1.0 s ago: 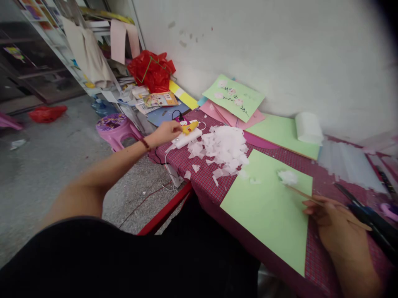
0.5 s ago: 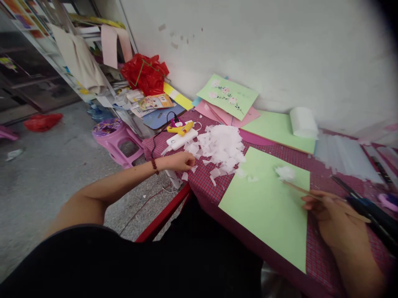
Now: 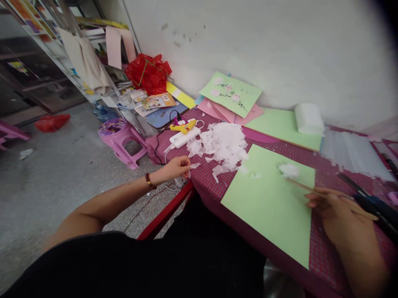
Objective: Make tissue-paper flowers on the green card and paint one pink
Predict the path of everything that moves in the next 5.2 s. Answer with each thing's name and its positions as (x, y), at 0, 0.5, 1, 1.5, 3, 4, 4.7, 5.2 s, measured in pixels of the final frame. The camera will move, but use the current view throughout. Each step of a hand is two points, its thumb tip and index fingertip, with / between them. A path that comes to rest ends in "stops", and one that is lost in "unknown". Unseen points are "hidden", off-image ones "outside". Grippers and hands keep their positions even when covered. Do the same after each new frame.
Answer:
wooden tweezers: (330, 197) (327, 196) (326, 170) (316, 165) (320, 176) (307, 181) (322, 188) (342, 184)
small white tissue piece: (195, 166) (236, 167) (295, 169) (293, 172) (279, 171) hidden hidden hidden
left hand: (194, 169)/(190, 168) (244, 143)/(242, 142) (296, 170)/(291, 168) (297, 173)/(294, 169) (281, 168)/(284, 167) (286, 161)/(288, 160) (282, 170)/(292, 164) (278, 155)/(287, 153)

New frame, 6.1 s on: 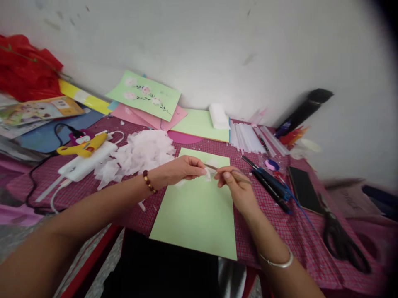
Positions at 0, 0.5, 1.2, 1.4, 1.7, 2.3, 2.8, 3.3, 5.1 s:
wooden tweezers: (228, 173) (228, 180) (245, 167) (242, 169) (240, 170) (228, 172) (219, 175) (221, 179) (239, 168)
small white tissue piece: (208, 173) (214, 168) (201, 166) hidden hidden hidden hidden hidden hidden
left hand: (207, 173)/(203, 175) (212, 171)/(210, 173) (197, 161)/(197, 166) (200, 161)/(198, 164) (201, 175)/(200, 177) (204, 173)/(202, 175) (202, 163)/(201, 163) (204, 174)/(203, 176) unknown
right hand: (225, 172)/(218, 173) (216, 175)/(216, 178) (243, 165)/(233, 163) (241, 165)/(231, 166) (236, 167)/(227, 168) (222, 172)/(216, 170) (217, 176)/(212, 176) (216, 179)/(210, 178) (236, 165)/(231, 167)

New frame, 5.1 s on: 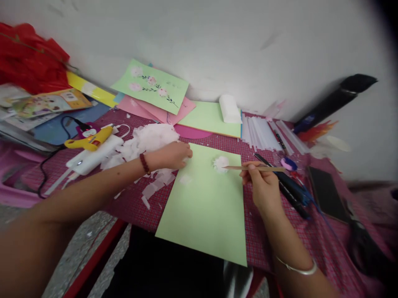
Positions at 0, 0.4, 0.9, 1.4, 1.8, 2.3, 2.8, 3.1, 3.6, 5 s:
wooden tweezers: (254, 168) (244, 169) (244, 168) (244, 167) (246, 167) (251, 167) (260, 165) (258, 168) (246, 178) (248, 169)
small white tissue piece: (185, 180) hidden hidden hidden hidden hidden hidden (215, 162) (224, 173) (212, 170)
right hand: (250, 165)/(243, 167) (240, 165)/(236, 168) (242, 164)/(237, 167) (241, 164)/(236, 167) (245, 163)/(239, 167) (252, 161)/(246, 165) (262, 160)/(255, 163) (257, 162)/(252, 167) (227, 174)/(230, 177) (242, 164)/(237, 165)

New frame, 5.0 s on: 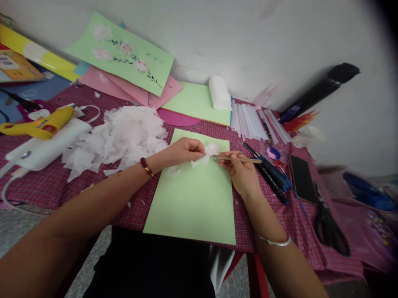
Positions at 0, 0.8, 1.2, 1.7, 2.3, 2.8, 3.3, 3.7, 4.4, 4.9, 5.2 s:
wooden tweezers: (236, 159) (239, 161) (230, 164) (229, 164) (222, 170) (248, 167) (248, 162) (260, 175) (305, 171) (258, 181) (236, 177)
left hand: (204, 156)/(203, 158) (207, 154)/(207, 156) (207, 145)/(203, 149) (204, 143)/(201, 147) (203, 156)/(205, 154) (204, 152)/(205, 153) (212, 157)/(212, 157) (217, 180)/(209, 189) (179, 105)/(172, 115) (132, 148)/(128, 152) (106, 202)/(120, 200)
right hand: (231, 154)/(225, 155) (236, 154)/(227, 157) (225, 161)/(218, 164) (222, 162)/(215, 165) (215, 172)/(209, 170) (243, 163)/(233, 162) (249, 157)/(239, 158) (258, 173)/(244, 176) (306, 162)/(296, 164) (253, 173)/(243, 172) (230, 171)/(225, 167)

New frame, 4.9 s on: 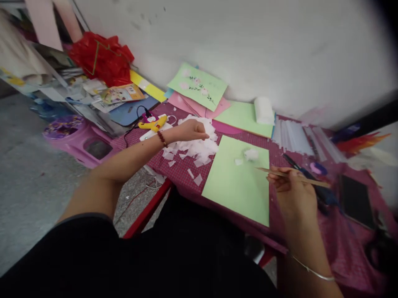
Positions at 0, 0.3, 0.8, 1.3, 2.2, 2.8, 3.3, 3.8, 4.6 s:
wooden tweezers: (294, 177) (274, 170) (274, 154) (277, 162) (270, 163) (251, 154) (204, 139) (237, 122) (264, 137)
narrow white tissue strip: (190, 174) (190, 174) (190, 174) (190, 174) (190, 174) (213, 123) (226, 91) (226, 112) hidden
left hand: (205, 141)/(202, 143) (185, 169)/(190, 171) (187, 170)/(190, 171) (196, 171)/(200, 169) (190, 161)/(196, 159) (210, 128)/(207, 127) (226, 94)/(221, 96) (224, 114)/(224, 104) (220, 106)/(218, 120)
right hand: (290, 171)/(281, 170) (270, 165)/(265, 163) (271, 150)/(267, 152) (274, 156)/(269, 156) (264, 158)/(262, 159) (241, 151)/(238, 150) (195, 136)/(199, 140) (223, 116)/(223, 117) (250, 134)/(251, 140)

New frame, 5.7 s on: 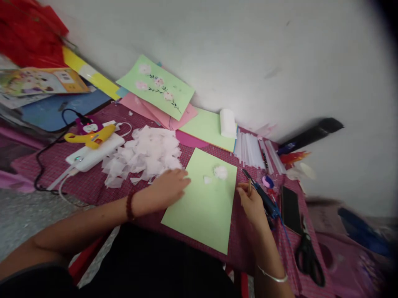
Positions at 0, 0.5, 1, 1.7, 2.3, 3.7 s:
wooden tweezers: hidden (240, 175) (238, 176) (226, 176) stops
small white tissue piece: (207, 180) (207, 180) (210, 179) (214, 176) (215, 177) (217, 178)
left hand: (181, 190)/(187, 184) (187, 203)/(190, 201) (207, 178)/(206, 178) (214, 175)/(213, 177) (214, 176)/(211, 176) (212, 179)/(211, 177)

